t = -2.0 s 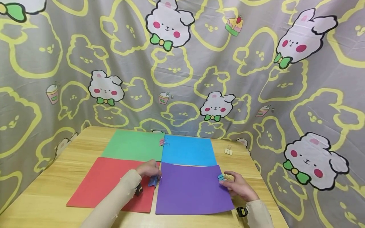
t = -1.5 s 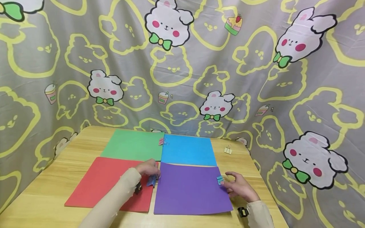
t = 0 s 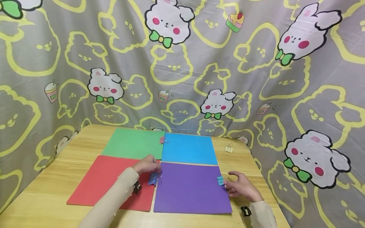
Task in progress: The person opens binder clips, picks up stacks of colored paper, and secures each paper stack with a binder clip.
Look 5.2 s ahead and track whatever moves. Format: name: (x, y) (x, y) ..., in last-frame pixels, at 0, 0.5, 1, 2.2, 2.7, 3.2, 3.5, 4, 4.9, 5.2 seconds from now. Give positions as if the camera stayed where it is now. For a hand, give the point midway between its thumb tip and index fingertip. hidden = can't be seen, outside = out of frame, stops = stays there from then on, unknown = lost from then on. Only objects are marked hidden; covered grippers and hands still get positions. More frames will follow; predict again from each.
left hand: (158, 172) (160, 157) (165, 150) (163, 157) (171, 152) (170, 146) (169, 145) (169, 144) (166, 144) (165, 149)
right hand: (228, 179) (234, 167) (231, 152) (230, 154) (231, 156) (227, 151) (218, 150) (216, 152) (217, 151) (223, 149)

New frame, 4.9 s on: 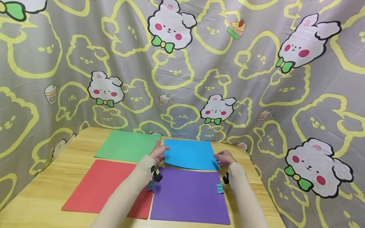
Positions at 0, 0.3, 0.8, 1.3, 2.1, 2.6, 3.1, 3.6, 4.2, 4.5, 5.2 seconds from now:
blue paper stack: (190, 155) (190, 155) (190, 154) (190, 154) (191, 154) (191, 154) (194, 153) (191, 149) (186, 148) (184, 145) (179, 142)
left hand: (165, 148) (164, 153) (164, 155) (164, 157) (167, 157) (169, 158) (170, 155) (163, 146) (162, 150) (159, 149) (153, 149)
right hand: (216, 156) (223, 154) (231, 154) (230, 154) (227, 157) (228, 158) (231, 158) (232, 157) (232, 156) (230, 155) (227, 153)

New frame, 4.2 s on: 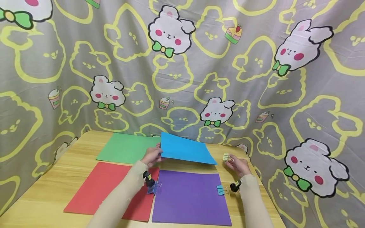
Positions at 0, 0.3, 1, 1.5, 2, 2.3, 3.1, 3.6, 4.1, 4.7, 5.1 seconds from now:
blue paper stack: (186, 149) (184, 147) (180, 144) (176, 145) (175, 146) (174, 147) (170, 147) (170, 147) (169, 146) (171, 147) (172, 149)
yellow binder clip: (226, 157) (226, 156) (223, 154) (225, 154) (223, 154) (223, 154) (222, 153) (222, 153) (221, 153) (218, 152) (217, 152)
left hand: (162, 152) (159, 151) (154, 151) (150, 152) (147, 152) (145, 153) (139, 153) (139, 153) (137, 152) (139, 152) (140, 153)
right hand: (232, 158) (229, 156) (227, 155) (230, 155) (228, 156) (227, 155) (227, 156) (228, 155) (226, 155) (223, 155) (222, 155)

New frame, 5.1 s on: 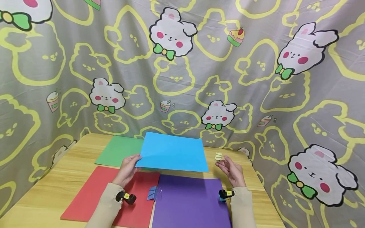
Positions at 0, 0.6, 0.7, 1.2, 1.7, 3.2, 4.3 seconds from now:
blue paper stack: (173, 153) (175, 154) (175, 154) (175, 155) (176, 155) (180, 158) (181, 159)
yellow binder clip: (218, 156) (217, 157) (217, 157) (216, 157) (215, 157) (211, 159) (210, 161)
left hand: (140, 157) (142, 156) (142, 156) (143, 157) (144, 157) (148, 159) (148, 160)
right hand: (224, 159) (223, 159) (222, 159) (221, 159) (220, 158) (216, 160) (216, 161)

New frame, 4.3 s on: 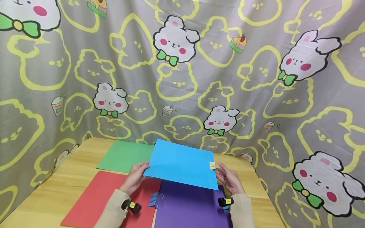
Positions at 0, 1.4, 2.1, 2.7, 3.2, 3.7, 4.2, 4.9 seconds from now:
blue paper stack: (183, 164) (183, 163) (182, 162) (181, 165) (182, 168) (181, 169) (185, 166) (191, 162)
yellow binder clip: (213, 166) (213, 165) (212, 162) (211, 163) (212, 163) (211, 164) (214, 159) (218, 156)
left hand: (150, 164) (150, 165) (149, 164) (148, 163) (148, 164) (149, 165) (153, 162) (162, 156)
right hand: (218, 167) (218, 167) (216, 164) (212, 167) (211, 167) (213, 167) (217, 161) (220, 158)

